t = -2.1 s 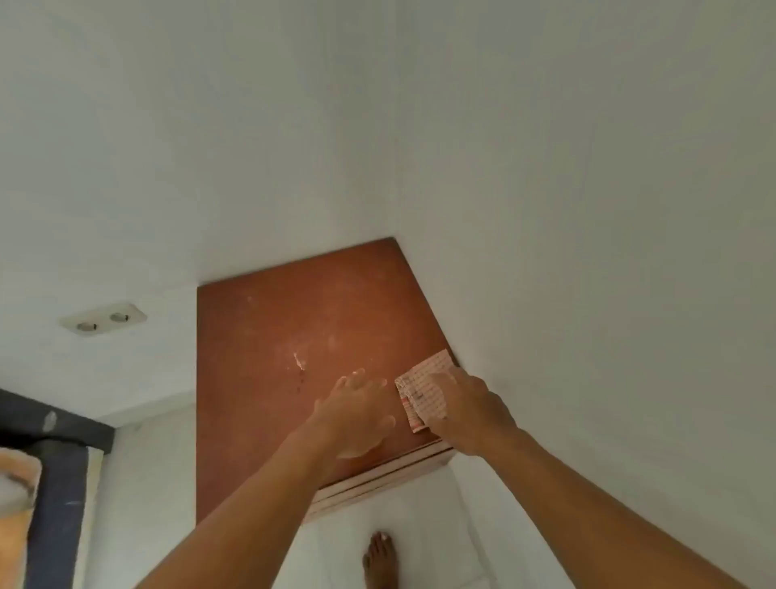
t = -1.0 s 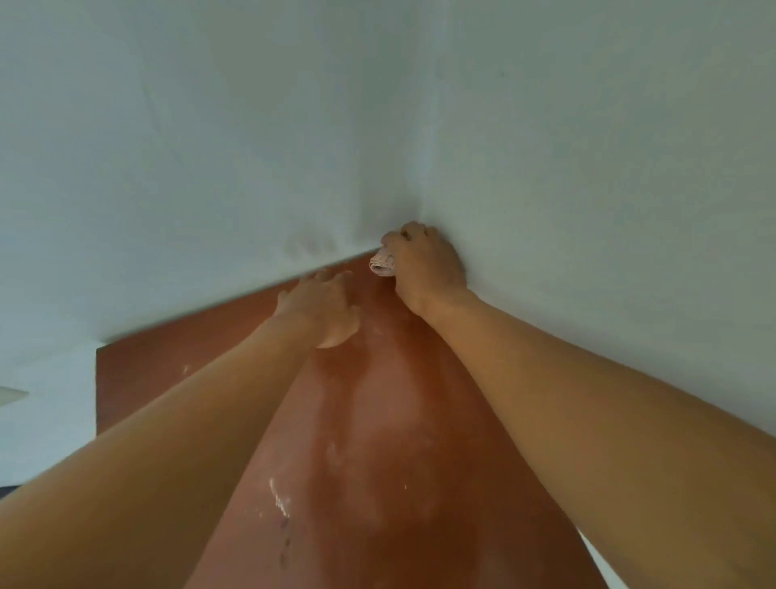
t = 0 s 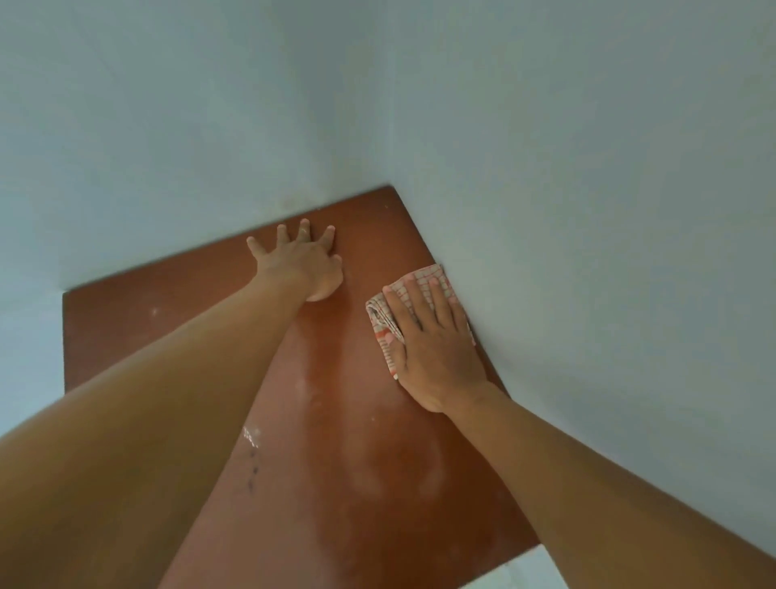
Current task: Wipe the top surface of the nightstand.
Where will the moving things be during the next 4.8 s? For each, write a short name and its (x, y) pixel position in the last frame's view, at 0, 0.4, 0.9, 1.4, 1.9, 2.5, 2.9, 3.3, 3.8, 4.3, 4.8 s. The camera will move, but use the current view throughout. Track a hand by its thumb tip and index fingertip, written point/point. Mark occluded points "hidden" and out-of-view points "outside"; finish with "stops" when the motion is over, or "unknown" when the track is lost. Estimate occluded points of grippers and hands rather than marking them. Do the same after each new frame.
red and white checked cloth: (416, 316) (475, 430) outside (362, 300) (308, 235) (329, 260) (379, 369) (439, 522) outside (256, 259) (261, 247)
left hand: (336, 251)/(330, 220) (401, 373)/(395, 328) (406, 479)/(387, 412) (296, 320)/(282, 275) (264, 270)/(257, 233) (267, 269)/(260, 231) (297, 316)/(303, 271) (320, 444)/(314, 387) (278, 527)/(266, 457) (203, 314)/(195, 273) (216, 285)/(212, 249)
right hand: (392, 333)/(390, 282) (455, 453)/(446, 392) outside (377, 332)/(359, 271) (296, 236)/(297, 213) (300, 266)/(307, 227) (342, 383)/(351, 328) (438, 568)/(415, 502) outside (262, 280)/(245, 231) (233, 252)/(232, 219)

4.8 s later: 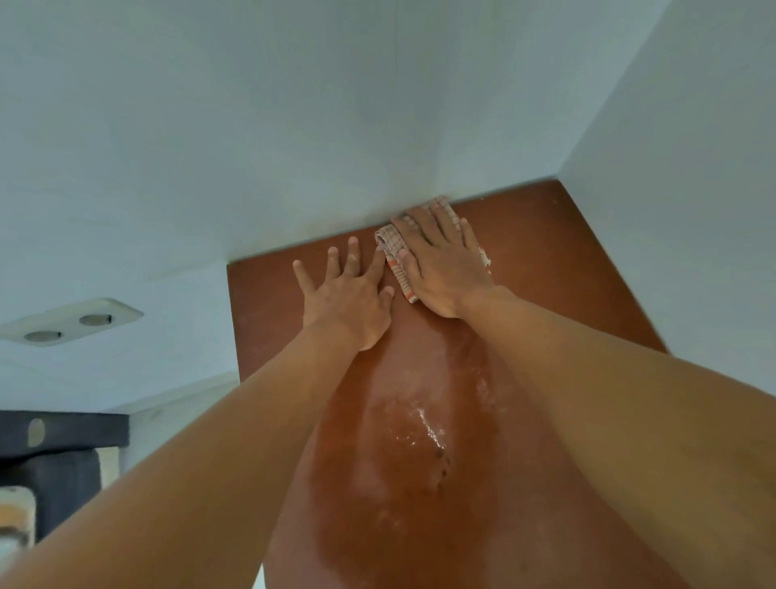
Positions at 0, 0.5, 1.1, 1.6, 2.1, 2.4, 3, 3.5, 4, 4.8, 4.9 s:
red and white checked cloth: (430, 247) (450, 293) (554, 548) outside (461, 457) (376, 268) (367, 264) (390, 351) (459, 557) outside outside
left hand: (387, 283)/(377, 243) (387, 282)/(378, 241) (444, 487)/(427, 428) outside/(396, 555) (355, 497)/(326, 430) (325, 333)/(311, 285) (314, 300)/(305, 259) (313, 305)/(306, 263) (350, 508)/(337, 446) outside/(259, 560) (272, 575)/(248, 506)
right hand: (405, 249)/(400, 214) (423, 300)/(417, 259) (524, 562)/(509, 491) outside (474, 482)/(452, 416) (387, 286)/(369, 237) (344, 271)/(333, 235) (367, 362)/(354, 318) (432, 583)/(417, 508) outside outside

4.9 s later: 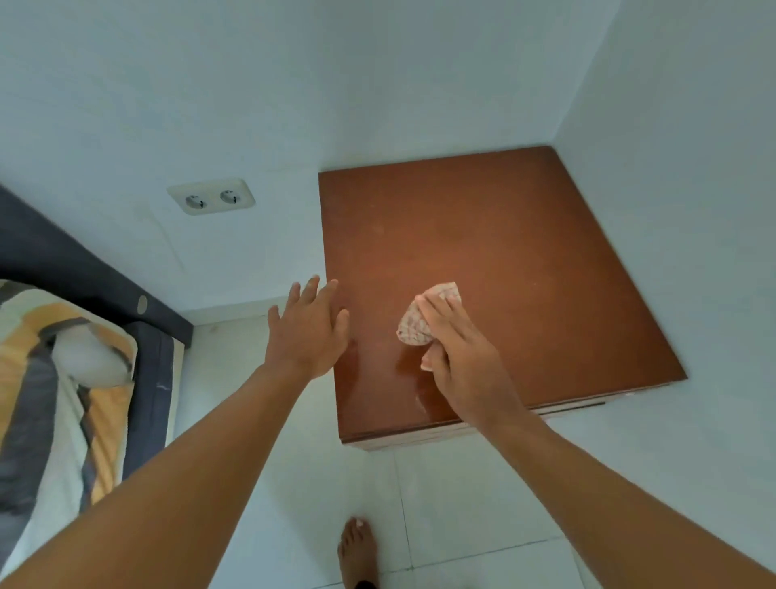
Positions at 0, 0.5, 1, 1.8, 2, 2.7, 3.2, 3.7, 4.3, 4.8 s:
red and white checked cloth: (428, 313) (355, 166) (364, 180) (386, 259) (402, 312) (447, 486) (363, 234) (341, 187) (341, 182) (346, 217)
left hand: (345, 308)/(332, 279) (334, 196)/(334, 173) (338, 197)/(334, 175) (348, 253)/(337, 226) (354, 296)/(342, 265) (347, 382)/(330, 342) (318, 263)/(303, 234) (320, 183)/(310, 167) (357, 183)/(336, 166) (362, 218)/(341, 197)
right hand: (441, 345)/(426, 299) (358, 175)/(350, 151) (352, 187)/(351, 164) (371, 270)/(372, 238) (385, 327)/(387, 288) (473, 554)/(439, 488) (373, 248)/(358, 213) (356, 173)/(356, 154) (399, 190)/(398, 170) (398, 209)/(389, 190)

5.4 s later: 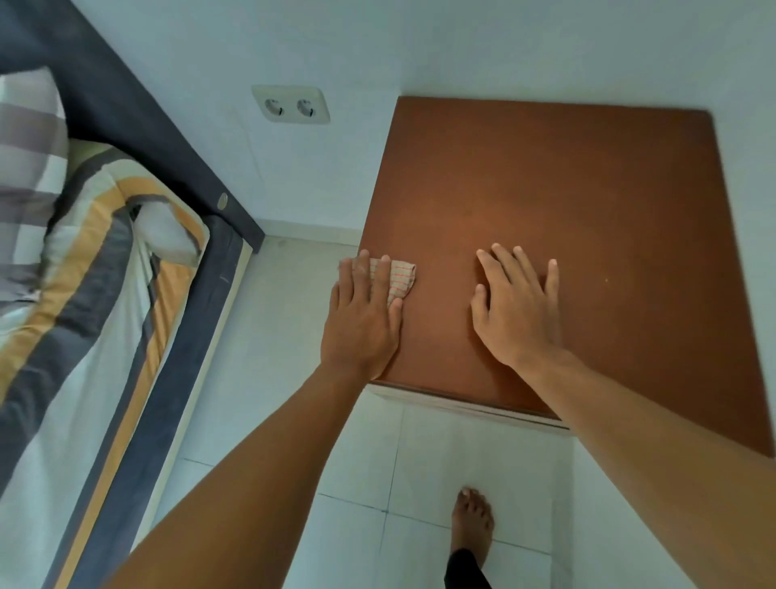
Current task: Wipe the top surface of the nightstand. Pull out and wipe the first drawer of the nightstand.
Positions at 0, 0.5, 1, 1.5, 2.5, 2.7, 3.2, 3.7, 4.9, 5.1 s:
red and white checked cloth: (378, 284) (354, 404) (405, 310) (413, 330) (359, 328) (351, 364) (397, 461) (455, 504) (508, 505) (497, 488)
left hand: (395, 298)/(381, 259) (353, 428)/(348, 378) (420, 315)/(411, 276) (451, 345)/(442, 300) (360, 348)/(353, 307) (341, 396)/(350, 355) (385, 508)/(384, 430) (432, 519)/(458, 452) (367, 457)/(354, 399) (376, 450)/(359, 380)
right hand: (481, 283)/(485, 250) (498, 367)/(503, 325) (514, 323)/(516, 284) (523, 331)/(528, 295) (466, 382)/(479, 334) (466, 383)/(479, 334) (450, 446)/(447, 424) (467, 464)/(449, 452) (472, 482)/(518, 463) (454, 460)/(512, 396)

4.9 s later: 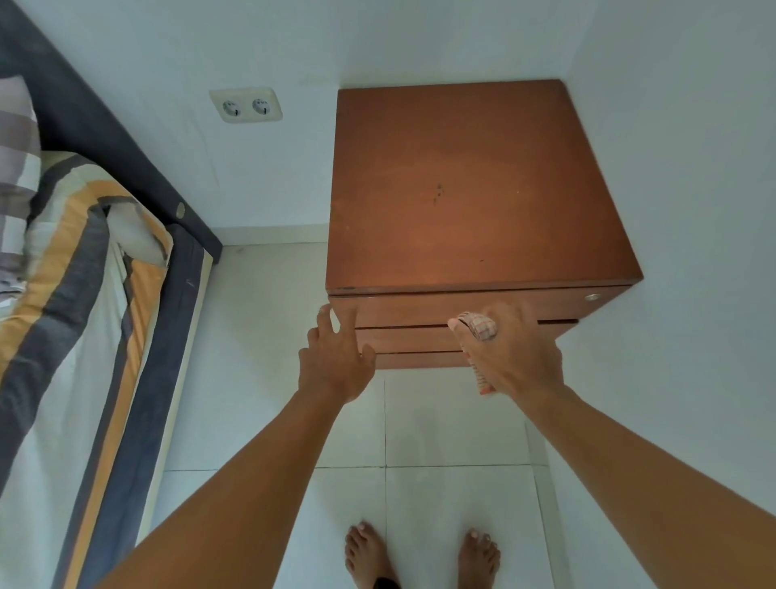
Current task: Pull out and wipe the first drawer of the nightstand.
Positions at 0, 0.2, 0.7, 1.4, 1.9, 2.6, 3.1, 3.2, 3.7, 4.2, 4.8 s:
red and white checked cloth: (481, 339) (472, 333) (464, 338) (467, 338) (432, 342) (357, 319) (415, 319) (425, 319) (513, 313) (594, 310) (591, 396)
wooden drawer with silver lock: (475, 306) (475, 306) (479, 306) (496, 322) (479, 328) stops
left hand: (370, 345)/(351, 306) (376, 343)/(353, 287) (375, 331)/(356, 276) (369, 314)/(353, 271) (356, 353)/(334, 313) (328, 361)/(335, 316) (393, 340)/(379, 297) (398, 343)/(380, 297) (424, 347)/(408, 296) stops
right hand: (453, 321)/(483, 317) (438, 317)/(470, 270) (434, 334)/(462, 275) (434, 325)/(463, 271) (427, 337)/(432, 318) (347, 330)/(354, 306) (424, 329)/(413, 302) (438, 328)/(429, 300) (496, 318)/(518, 300) (608, 333)/(603, 296) (599, 382)/(587, 380)

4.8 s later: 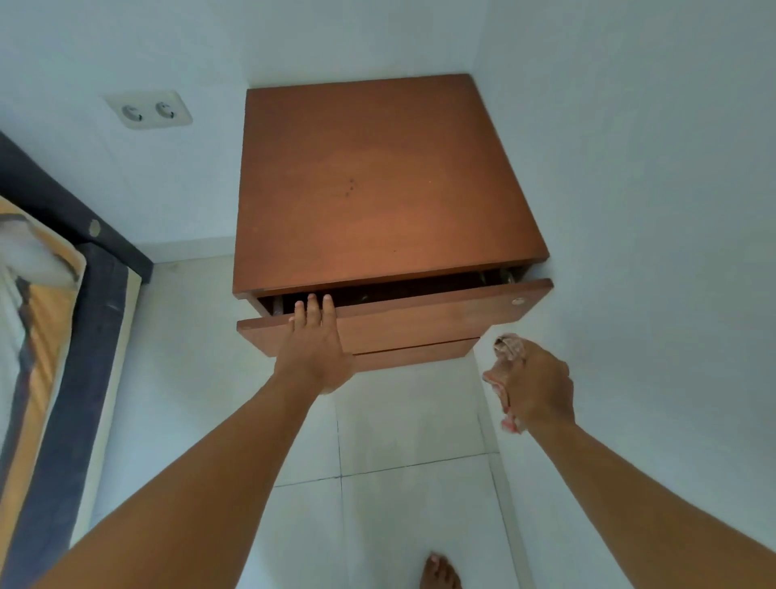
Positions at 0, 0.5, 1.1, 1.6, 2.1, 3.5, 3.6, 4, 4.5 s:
red and white checked cloth: (509, 374) (316, 328) (433, 312) (485, 300) (344, 328) (426, 320) (455, 316) (496, 319) (393, 330)
left hand: (346, 348)/(325, 291) (289, 353)/(272, 313) (281, 346)/(273, 313) (284, 348)/(273, 314) (283, 349)/(276, 314) (296, 344)/(281, 315) (297, 346)/(281, 315) (301, 350)/(282, 317) (303, 353)/(281, 317)
right hand: (514, 359)/(505, 359) (311, 334)/(302, 306) (426, 313)/(428, 291) (484, 300)/(487, 289) (339, 338)/(336, 311) (408, 327)/(426, 298) (436, 322)/(459, 294) (480, 322)/(510, 306) (388, 338)/(385, 324)

